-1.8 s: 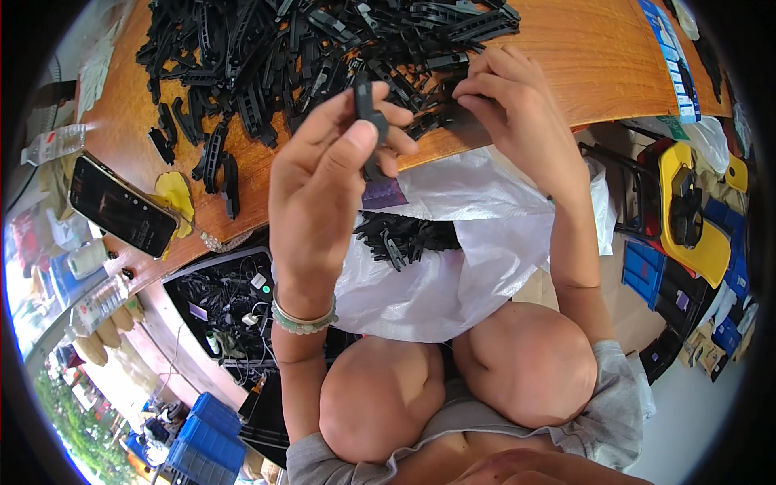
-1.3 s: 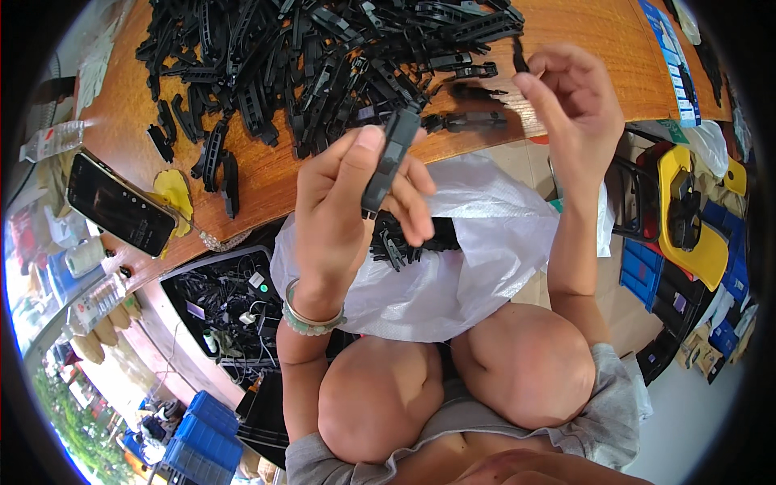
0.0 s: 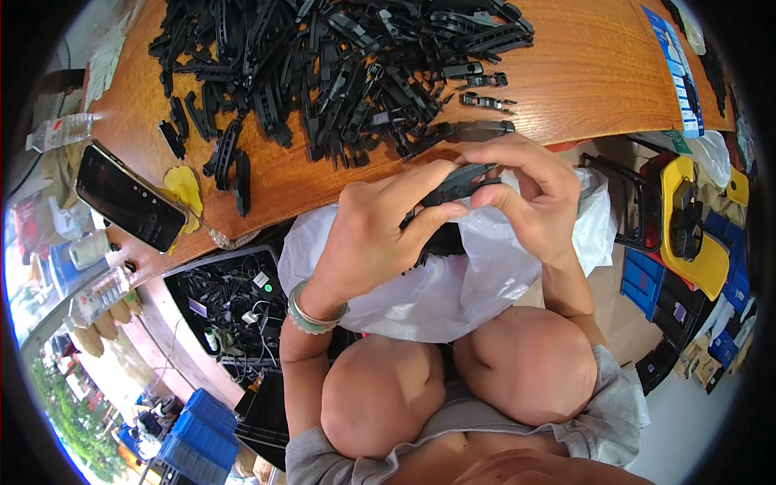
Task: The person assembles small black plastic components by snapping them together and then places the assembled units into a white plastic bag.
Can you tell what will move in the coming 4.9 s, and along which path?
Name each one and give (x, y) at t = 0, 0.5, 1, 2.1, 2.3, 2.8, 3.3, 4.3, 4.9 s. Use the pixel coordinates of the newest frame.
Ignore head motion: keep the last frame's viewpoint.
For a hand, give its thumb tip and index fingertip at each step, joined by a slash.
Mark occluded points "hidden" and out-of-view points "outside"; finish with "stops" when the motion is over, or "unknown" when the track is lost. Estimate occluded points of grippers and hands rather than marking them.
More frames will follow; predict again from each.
black plastic clip body: hidden hidden (379, 30) (468, 169) (465, 169) hidden hidden hidden hidden
small black plastic insert: (485, 80) (485, 80) (513, 83) (495, 168) (492, 163) hidden hidden hidden hidden
black plastic clip body: hidden hidden hidden hidden hidden hidden hidden (472, 113) (485, 136)
small black plastic insert: (487, 102) (487, 102) (487, 102) (487, 102) (487, 102) (475, 101) (536, 59) (493, 131) (517, 135)
left hand: (454, 207)/(450, 168) (488, 33)/(487, 26) (403, 55)/(411, 23) (458, 184)/(461, 143) (462, 189)/(461, 146) (388, 65)/(397, 53) (463, 21)/(459, 12) (476, 145)/(474, 95) (484, 158)/(481, 114)
right hand: (470, 186)/(474, 154) (519, 102)/(514, 93) (526, 86)/(532, 79) (480, 174)/(484, 140) (479, 171)/(483, 138) (490, 111)/(489, 104) (515, 61)/(503, 45) (512, 126)/(506, 111) (500, 145)/(507, 113)

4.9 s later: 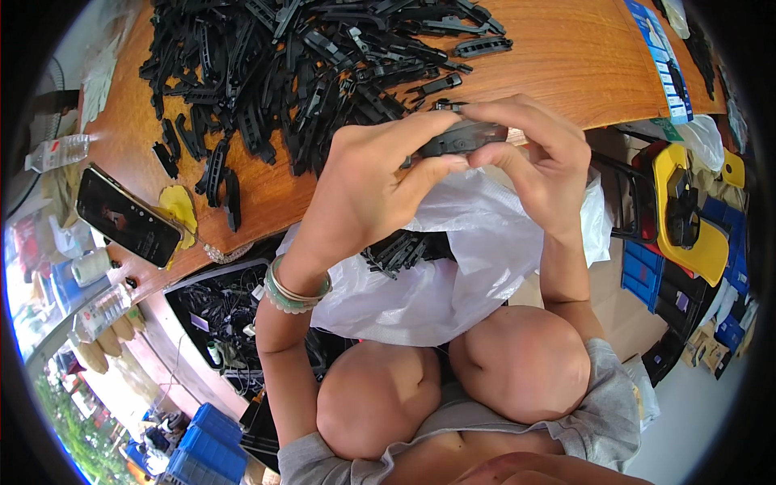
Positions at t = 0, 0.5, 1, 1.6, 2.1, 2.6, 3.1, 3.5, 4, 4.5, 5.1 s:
black plastic clip body: hidden hidden hidden (453, 120) (450, 147) (451, 160) (444, 160) (446, 158) hidden hidden hidden
small black plastic insert: (450, 107) (450, 107) (453, 107) (453, 153) (468, 162) (476, 158) (469, 162) (470, 160) hidden hidden hidden
left hand: (455, 162)/(451, 119) (498, 39)/(485, 37) outside (429, 108)/(436, 97) (451, 173)/(447, 127) (453, 177)/(450, 138) (442, 175)/(442, 143) (436, 175)/(437, 142) (419, 48)/(418, 40) (482, 3)/(481, 1) (321, 18)/(348, 23)
right hand: (472, 148)/(476, 116) (490, 142)/(489, 132) (472, 120)/(471, 103) (477, 152)/(472, 132) (471, 153)/(481, 110) (470, 163)/(478, 131) (460, 169)/(466, 135) (459, 165)/(462, 131) (478, 152)/(477, 138) (491, 122)/(490, 113) (462, 137)/(463, 120)

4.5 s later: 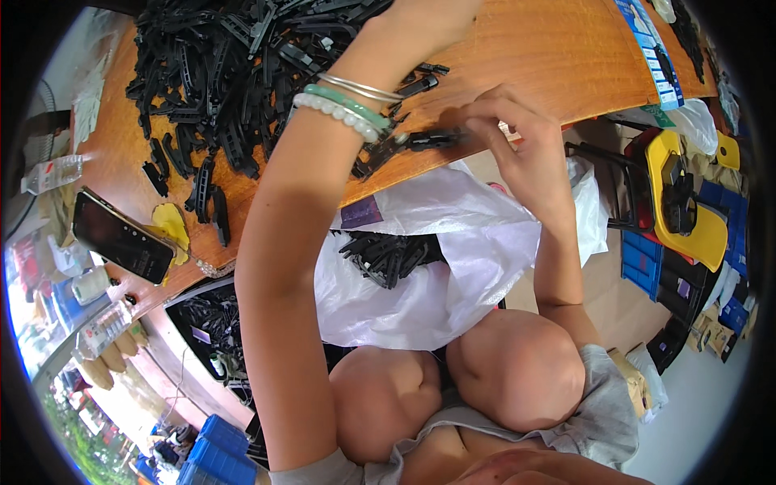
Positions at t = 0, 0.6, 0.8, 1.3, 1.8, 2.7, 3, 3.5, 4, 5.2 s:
black plastic clip body: hidden (301, 67) (308, 93) (350, 109) (328, 101) (412, 131) (418, 142) (415, 157) (419, 153) hidden
small black plastic insert: (434, 139) (421, 141) (429, 114) (461, 85) (470, 75) (411, 162) (425, 160) (439, 168) (430, 158) hidden
left hand: (455, 2)/(455, 0) (283, 36)/(312, 37) (290, 71)/(316, 68) (307, 85)/(345, 82) (284, 85)/(321, 71) (383, 126)/(398, 116) (422, 167)/(417, 118) (422, 176)/(412, 136) (428, 169)/(418, 138) (323, 52)/(317, 43)
right hand: (471, 123)/(468, 114) (442, 140)/(442, 123) (453, 117)/(450, 93) (492, 71)/(487, 53) (476, 82)/(484, 66) (444, 158)/(436, 144) (447, 153)/(442, 129) (439, 169)/(432, 116) (442, 156)/(442, 125) (461, 66)/(462, 58)

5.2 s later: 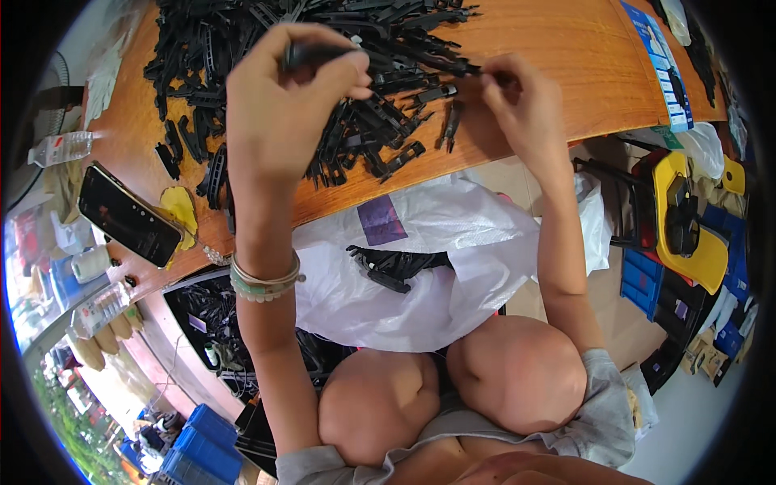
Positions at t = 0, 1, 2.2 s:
white woven plastic bag: (418, 267) (418, 267) (436, 247)
black plastic clip body: (318, 55) (427, 168) hidden
small black plastic insert: (434, 93) (456, 180) hidden
left hand: (355, 45)/(349, 35) (424, 185)/(425, 144) (341, 275)/(338, 286)
right hand: (484, 73)/(486, 65) (447, 181)/(451, 136) (529, 237)/(532, 241)

